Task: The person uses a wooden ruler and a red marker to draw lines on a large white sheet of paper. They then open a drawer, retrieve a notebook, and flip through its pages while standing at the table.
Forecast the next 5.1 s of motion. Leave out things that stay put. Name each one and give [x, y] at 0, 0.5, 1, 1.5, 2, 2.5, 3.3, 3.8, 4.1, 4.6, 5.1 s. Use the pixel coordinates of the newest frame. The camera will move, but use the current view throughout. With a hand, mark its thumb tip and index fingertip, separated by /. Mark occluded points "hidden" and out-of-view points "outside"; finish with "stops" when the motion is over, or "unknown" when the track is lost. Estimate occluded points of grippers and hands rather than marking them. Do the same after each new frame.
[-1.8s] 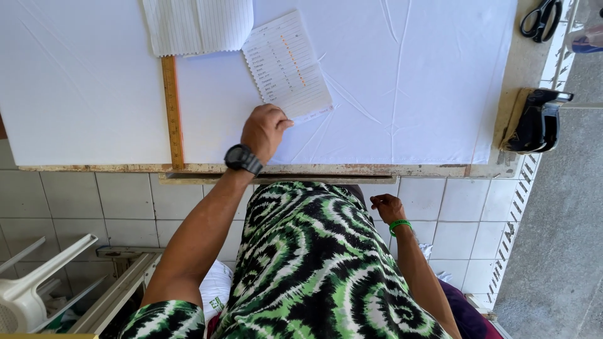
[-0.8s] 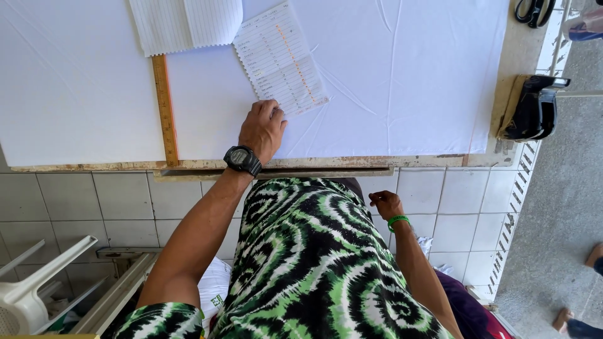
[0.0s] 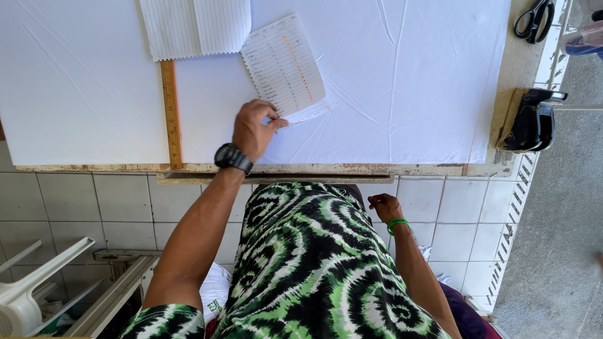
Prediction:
stapled bundle of lined notebook pages: [283, 66] [285, 71] [285, 69] [286, 70] [287, 70] [288, 69] [287, 69] [287, 68] [292, 68] stops
left hand: [285, 119]/[275, 118] [166, 72]/[130, 57] [291, 127]/[288, 118] [289, 122]/[286, 123] [293, 127]/[285, 126] [294, 128]/[285, 125] [292, 125]/[285, 125] [293, 126]/[286, 125] [298, 124]/[293, 124] [297, 128]/[293, 127] [298, 130]/[293, 128]

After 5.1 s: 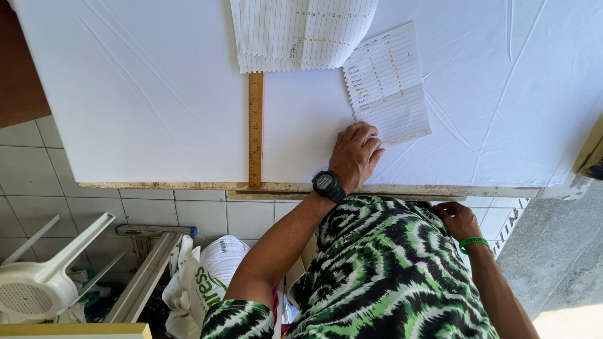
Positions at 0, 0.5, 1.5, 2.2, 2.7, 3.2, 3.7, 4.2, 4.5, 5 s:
left hand: [382, 148]/[376, 146] [382, 149]/[376, 146] [380, 150]/[375, 146] [379, 150]/[374, 148] [379, 149]/[373, 146] [373, 144]/[368, 142] [366, 138]/[363, 138] [246, 76]/[245, 77] [236, 79]/[231, 72] [355, 124]/[356, 118]
right hand: [431, 207]/[438, 207] [429, 207]/[437, 207] [429, 207]/[434, 206] [427, 206]/[432, 207] [421, 205]/[425, 203] [418, 200]/[418, 198] [427, 199]/[426, 198] [421, 201]/[420, 200] stops

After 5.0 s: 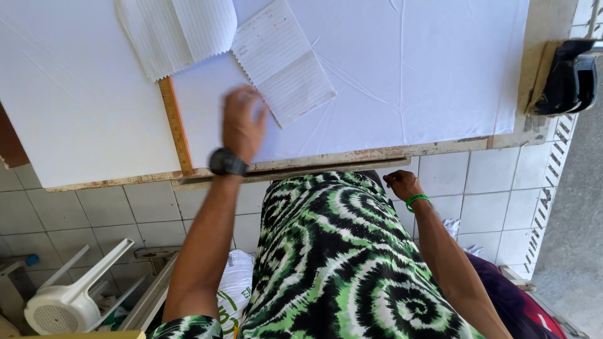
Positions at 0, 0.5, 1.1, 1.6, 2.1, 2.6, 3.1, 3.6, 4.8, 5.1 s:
left hand: [261, 99]/[257, 92] [289, 118]/[289, 111] [156, 74]/[157, 71] [143, 78]/[145, 74] [296, 117]/[291, 104] [287, 112]/[276, 112] [186, 81]/[164, 71] [290, 114]/[287, 112] [156, 70]/[150, 53] [296, 114]/[292, 99]

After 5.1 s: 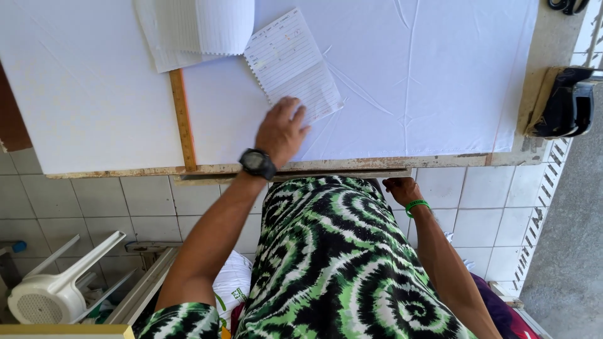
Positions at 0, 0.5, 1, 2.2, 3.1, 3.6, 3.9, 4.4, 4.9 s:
stapled bundle of lined notebook pages: [292, 66] [289, 62] [288, 67] [287, 67] [288, 67] [287, 66] [210, 55] [194, 53] [185, 47]
left hand: [303, 121]/[300, 106] [302, 116]/[297, 115] [264, 96]/[255, 88] [155, 65]/[154, 66] [167, 65]/[164, 76] [169, 81]/[155, 74] [191, 102]/[185, 98] [174, 107]/[170, 100] [171, 90]/[161, 88]
right hand: [384, 183]/[385, 188] [362, 163]/[365, 164] [333, 105]/[331, 115] [334, 99]/[336, 112] [332, 101]/[338, 113] [328, 92]/[334, 101] [259, 73]/[262, 69] [265, 156]/[266, 154] [289, 142]/[289, 141]

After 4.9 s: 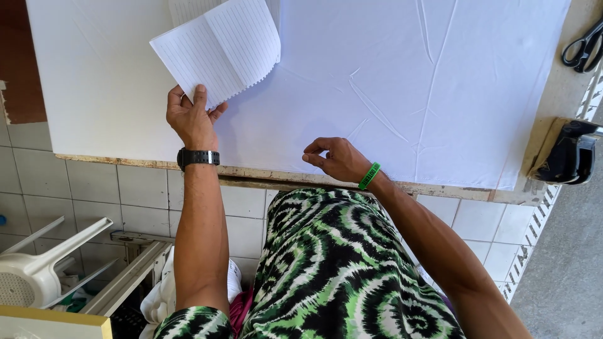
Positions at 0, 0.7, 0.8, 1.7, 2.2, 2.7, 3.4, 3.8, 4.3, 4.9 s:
stapled bundle of lined notebook pages: [219, 49] [321, 77] [322, 75] [357, 107] [437, 123] [487, 132] [460, 121] [451, 122] [451, 118] [440, 116]
left hand: [198, 88]/[189, 84] [287, 105]/[283, 98] [259, 80]/[244, 74] [270, 43]/[263, 45] [395, 82]/[375, 88] [481, 106]/[468, 108] [434, 96]/[425, 101] [430, 94]/[415, 99] [429, 84]/[416, 87] [424, 67]/[409, 72]
right hand: [306, 154]/[305, 152] [350, 102]/[337, 119] [345, 103]/[337, 118] [387, 150]/[383, 142] [437, 178]/[457, 199] [475, 186]/[471, 186] [453, 182]/[445, 181] [444, 182]/[437, 180] [443, 183]/[436, 182] [473, 193]/[493, 199]

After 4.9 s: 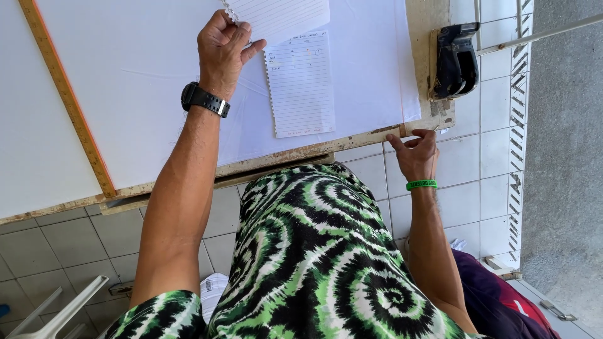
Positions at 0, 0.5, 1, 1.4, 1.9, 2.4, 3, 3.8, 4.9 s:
left hand: [248, 25]/[237, 34] [209, 13]/[206, 26] [252, 68]/[249, 69] [293, 106]/[287, 80] [296, 107]/[288, 79] [295, 107]/[287, 78] [295, 106]/[287, 78] [280, 87]/[275, 84] [177, 39]/[176, 36]
right hand: [388, 135]/[412, 134] [388, 138]/[417, 132] [388, 140]/[416, 132] [388, 138]/[415, 133] [389, 137]/[414, 132] [387, 137]/[414, 132] [388, 137]/[414, 133] [386, 138]/[408, 141] [388, 138]/[407, 145]

